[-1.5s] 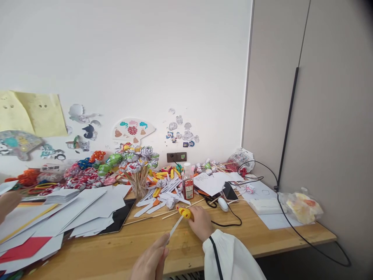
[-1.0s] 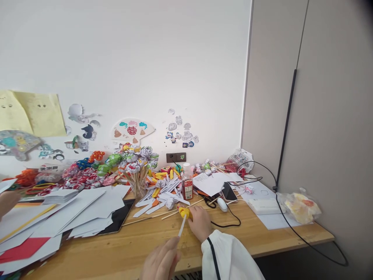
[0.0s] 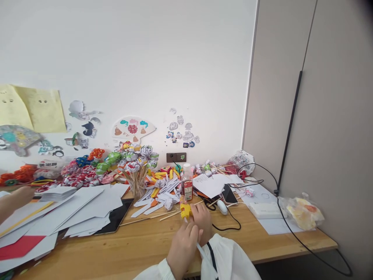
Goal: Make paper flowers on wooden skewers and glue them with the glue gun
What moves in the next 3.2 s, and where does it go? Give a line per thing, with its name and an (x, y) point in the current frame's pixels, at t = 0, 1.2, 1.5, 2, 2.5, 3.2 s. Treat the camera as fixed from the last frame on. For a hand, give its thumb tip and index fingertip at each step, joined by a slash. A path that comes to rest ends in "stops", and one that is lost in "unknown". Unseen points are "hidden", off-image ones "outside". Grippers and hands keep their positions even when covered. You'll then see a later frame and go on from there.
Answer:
yellow hot glue gun: (185, 209) (190, 199) (191, 197) (197, 202) (196, 205) (195, 209)
translucent glue stick: (198, 247) (212, 214) (215, 208) (216, 205) (213, 206) (209, 208)
left hand: (199, 229)/(198, 240) (186, 213)/(191, 208) (172, 209)/(172, 196) (172, 203)/(170, 195) (170, 203)/(170, 194) (169, 200)/(172, 193)

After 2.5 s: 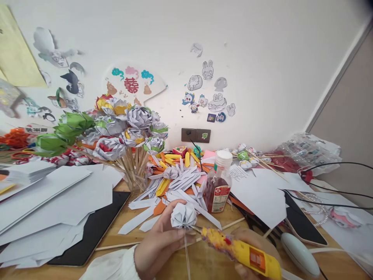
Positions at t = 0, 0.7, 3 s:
yellow hot glue gun: (241, 240) (244, 261) hidden
translucent glue stick: (296, 270) outside hidden
white paper flower: (184, 216) (186, 221) (181, 226)
left hand: (186, 232)/(185, 205) (184, 231)/(189, 205) (196, 236)/(186, 215)

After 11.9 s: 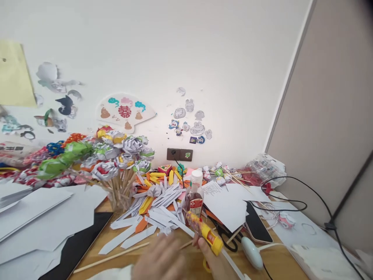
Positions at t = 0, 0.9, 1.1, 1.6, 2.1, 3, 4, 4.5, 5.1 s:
yellow hot glue gun: (206, 233) (205, 247) (206, 248) (202, 241) (188, 244) hidden hidden hidden hidden
translucent glue stick: (233, 264) (225, 275) hidden hidden hidden hidden hidden hidden hidden
white paper flower: (166, 232) (161, 244) (162, 235) (148, 208) (136, 184) (138, 188) (148, 201) (146, 213) (160, 212)
white and yellow paper flower: (155, 191) (155, 191) (155, 191) (155, 191) hidden hidden hidden (171, 204) (172, 195)
left hand: (184, 275)/(191, 259) (161, 259)/(165, 231) (166, 251)/(166, 214) (188, 237)/(193, 243) (146, 200)/(146, 204) (137, 205)/(141, 211) (153, 215)/(158, 214) (158, 220)/(163, 216) (162, 219)/(164, 222)
right hand: (201, 236)/(196, 240) (192, 261)/(194, 256) (192, 259)/(194, 257) (189, 248)/(191, 237) (197, 254)/(191, 244) (149, 212)/(153, 211) unknown

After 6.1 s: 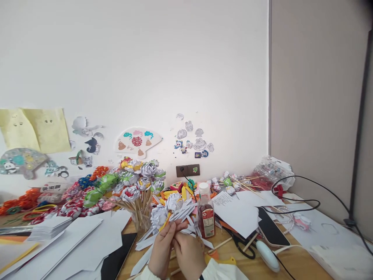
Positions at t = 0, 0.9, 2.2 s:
white paper flower: (160, 217) (162, 210) (165, 206)
left hand: (176, 221)/(183, 221) (175, 225)/(179, 232) (172, 221)/(176, 228)
right hand: (175, 239)/(170, 242) (173, 237)/(170, 247) (198, 220)/(200, 233)

